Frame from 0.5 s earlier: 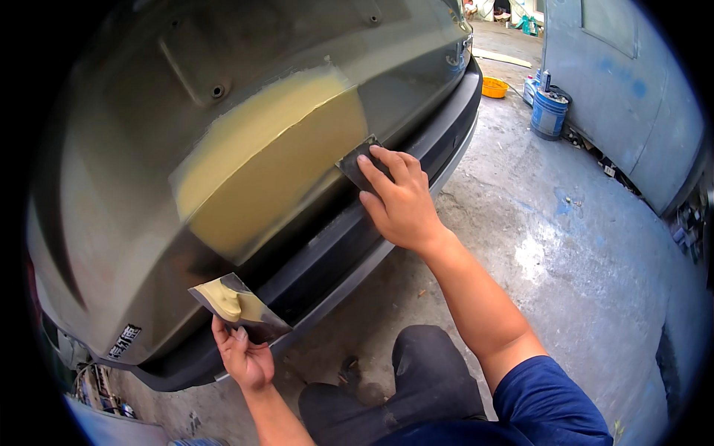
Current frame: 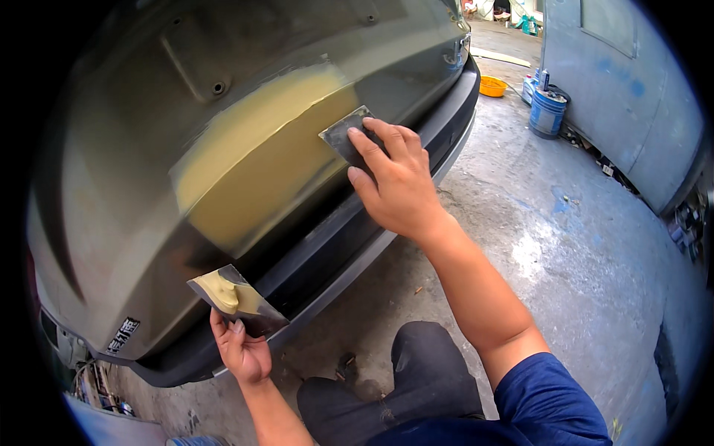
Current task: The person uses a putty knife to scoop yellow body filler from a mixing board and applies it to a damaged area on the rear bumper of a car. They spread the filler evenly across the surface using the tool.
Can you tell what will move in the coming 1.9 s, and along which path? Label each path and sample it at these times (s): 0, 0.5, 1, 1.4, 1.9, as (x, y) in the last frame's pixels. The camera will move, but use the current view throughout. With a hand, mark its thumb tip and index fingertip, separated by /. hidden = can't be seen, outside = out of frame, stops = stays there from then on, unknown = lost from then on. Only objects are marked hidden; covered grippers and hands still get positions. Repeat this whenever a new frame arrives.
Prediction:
dark rectangular putty spreader: (348, 136) (361, 161) (313, 132) (326, 150) (306, 146)
right hand: (361, 175)/(357, 137) (372, 199)/(366, 161) (322, 173)/(318, 131) (339, 191)/(332, 152) (318, 188)/(310, 148)

